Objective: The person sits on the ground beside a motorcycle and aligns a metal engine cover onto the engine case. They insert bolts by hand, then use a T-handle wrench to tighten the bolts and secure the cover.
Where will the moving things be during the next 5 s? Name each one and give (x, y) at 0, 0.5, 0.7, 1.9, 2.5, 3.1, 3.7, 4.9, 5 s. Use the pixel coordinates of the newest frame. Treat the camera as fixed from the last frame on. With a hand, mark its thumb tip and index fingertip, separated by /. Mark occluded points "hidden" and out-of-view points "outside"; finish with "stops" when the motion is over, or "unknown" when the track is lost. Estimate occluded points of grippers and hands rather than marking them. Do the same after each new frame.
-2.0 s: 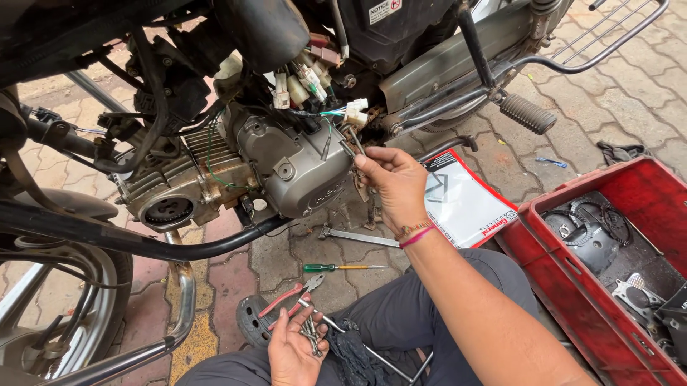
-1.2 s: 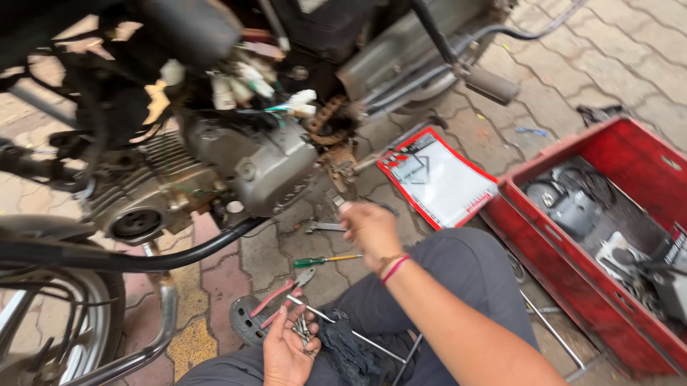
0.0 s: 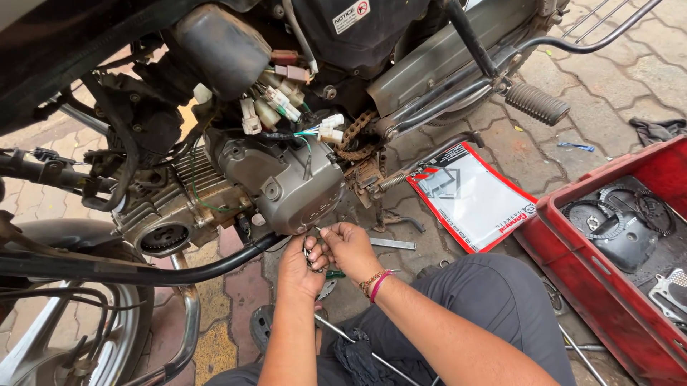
handful of steel bolts: (311, 257) (307, 255) (300, 262) (330, 294) (345, 272) (339, 283) (336, 286) stops
long steel bolt: hidden hidden hidden hidden hidden (362, 287) (351, 168) (340, 177) (336, 176)
left hand: (304, 228)/(307, 234) (302, 227)/(302, 240) (295, 236)/(300, 243) (321, 279)/(327, 268) (327, 261)/(338, 243) (319, 270)/(335, 259) (324, 276)/(334, 266) stops
right hand: (324, 232)/(321, 237) (313, 242)/(302, 234) (312, 236)/(308, 234) (349, 309)/(348, 294) (367, 282)/(362, 266) (363, 291)/(360, 278) (366, 171)/(365, 166) (345, 191)/(344, 178) (342, 187)/(340, 176)

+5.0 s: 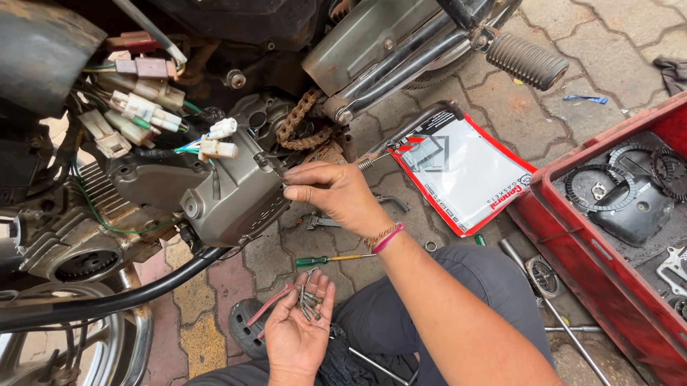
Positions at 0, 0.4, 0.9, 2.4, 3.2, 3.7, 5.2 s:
handful of steel bolts: (308, 301) (308, 301) (308, 305) (254, 360) (260, 363) (263, 364) (244, 366)
left hand: (291, 289)/(305, 274) (290, 290)/(304, 274) (290, 291)/(304, 277) (235, 349)/(248, 327) (238, 350)/(248, 333) (241, 352)/(250, 333) (207, 360)/(238, 330)
right hand: (289, 193)/(288, 176) (287, 177)/(291, 168) (315, 180)/(303, 177) (314, 190)/(282, 193) (310, 202)/(277, 205) (294, 214)/(259, 213) outside/(248, 363)

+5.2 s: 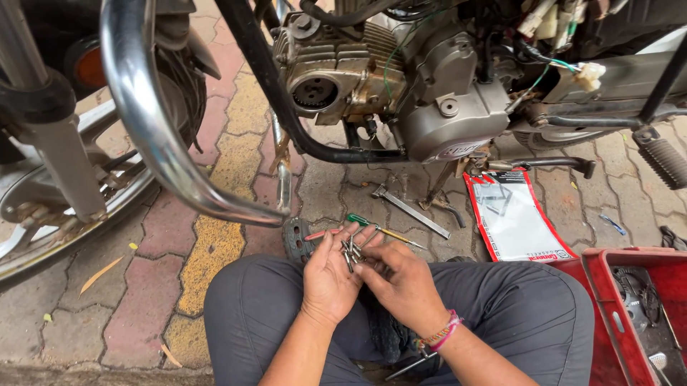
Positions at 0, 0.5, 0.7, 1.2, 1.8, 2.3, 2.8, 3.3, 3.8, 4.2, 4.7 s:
steel bolt: hidden hidden (358, 240) (402, 170) (474, 55) (470, 43) (468, 46) stops
steel bolt: hidden hidden hidden hidden hidden hidden hidden hidden (380, 274) (402, 202) (438, 87)
left hand: (324, 230)/(358, 223) (335, 229)/(366, 223) (354, 241)/(363, 230) (343, 237)/(358, 233) (344, 239)/(361, 237) (343, 237)/(362, 237) (342, 235)/(360, 233) (326, 225)/(361, 226) stops
right hand: (362, 270)/(365, 251) (362, 258)/(365, 249) (365, 255)/(368, 248) (377, 238)/(380, 227) (477, 67)/(483, 56) (469, 48)/(477, 51) (468, 40)/(460, 86) (366, 265)/(362, 248) (375, 264)/(371, 245) (437, 138)/(446, 121) (446, 102)/(453, 89)

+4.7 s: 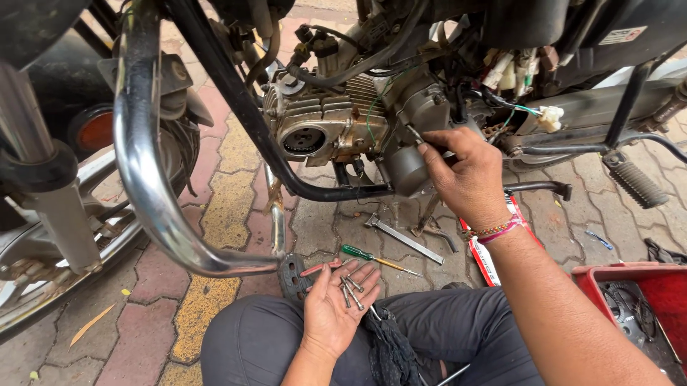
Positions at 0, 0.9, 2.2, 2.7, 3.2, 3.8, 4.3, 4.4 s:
handful of steel bolts: (351, 291) (351, 290) (347, 290) (353, 295) (353, 307) (343, 301) stops
steel bolt: hidden hidden hidden hidden (369, 284) (466, 134) (456, 134) (456, 132)
left hand: (322, 264)/(356, 262) (322, 264)/(355, 263) (316, 263)/(349, 260) (335, 272)/(355, 267) (350, 283)/(363, 274) (334, 274)/(352, 274) stops
right hand: (423, 147)/(428, 136) (408, 135)/(417, 136) (362, 279)/(364, 268) (367, 297)/(366, 278) (381, 292)/(383, 281) (471, 143)/(479, 135) (452, 144)/(462, 140) (451, 142)/(460, 136)

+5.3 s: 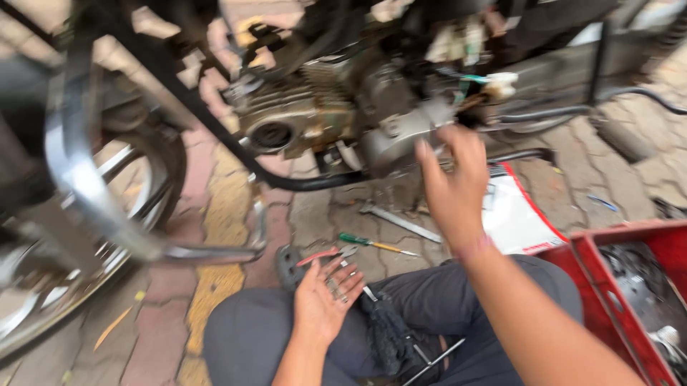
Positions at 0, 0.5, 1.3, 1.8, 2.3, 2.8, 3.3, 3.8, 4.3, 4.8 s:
handful of steel bolts: (336, 287) (339, 290) (334, 285) (334, 285) (331, 285) (333, 288) (337, 297) (343, 241) (355, 206) (357, 202)
steel bolt: hidden (343, 274) (360, 131) (359, 135) (346, 134) hidden hidden hidden hidden hidden
left hand: (313, 261)/(340, 259) (312, 260)/(348, 261) (311, 256)/(339, 260) (308, 255)/(338, 258) (309, 257)/(336, 260) (314, 260)/(336, 262) (330, 268)/(343, 271) (345, 205)/(349, 213) (352, 178)/(355, 175) (359, 180)/(351, 161)
right hand: (413, 157)/(426, 142) (341, 305)/(334, 282) (367, 140)/(374, 133) (359, 146)/(370, 144) (349, 140)/(364, 137) (431, 179)/(420, 182) (433, 163)/(384, 155) (445, 164)/(397, 164) (439, 159)/(417, 158) (429, 163)/(414, 152)

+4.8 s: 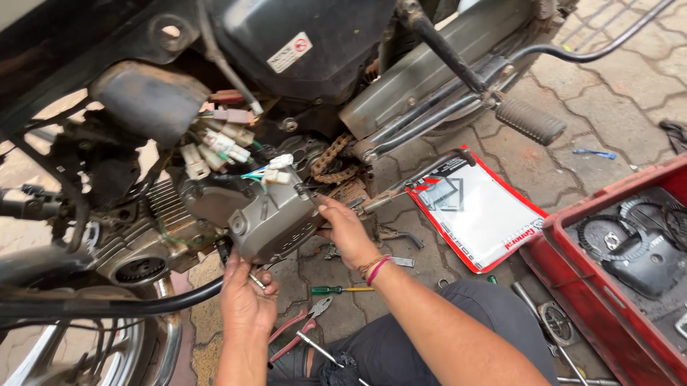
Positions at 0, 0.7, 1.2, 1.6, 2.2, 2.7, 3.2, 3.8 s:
handful of steel bolts: (257, 281) (258, 285) (275, 320) (311, 322) hidden hidden hidden hidden
dark cloth rag: (341, 367) (341, 367) (341, 367) (341, 367) (341, 367) (341, 367) outside outside
left hand: (246, 260)/(241, 239) (245, 261)/(249, 256) (265, 299)/(272, 290) (298, 313)/(303, 301) (360, 371)/(337, 337) outside/(355, 372) (319, 374)/(328, 363) (325, 359)/(335, 352)
right hand: (323, 208)/(312, 196) (326, 205)/(315, 192) (341, 201)/(328, 189) (342, 221)/(344, 229) (531, 241)/(527, 246) (676, 232)/(672, 228) outside/(635, 241) outside/(320, 380)

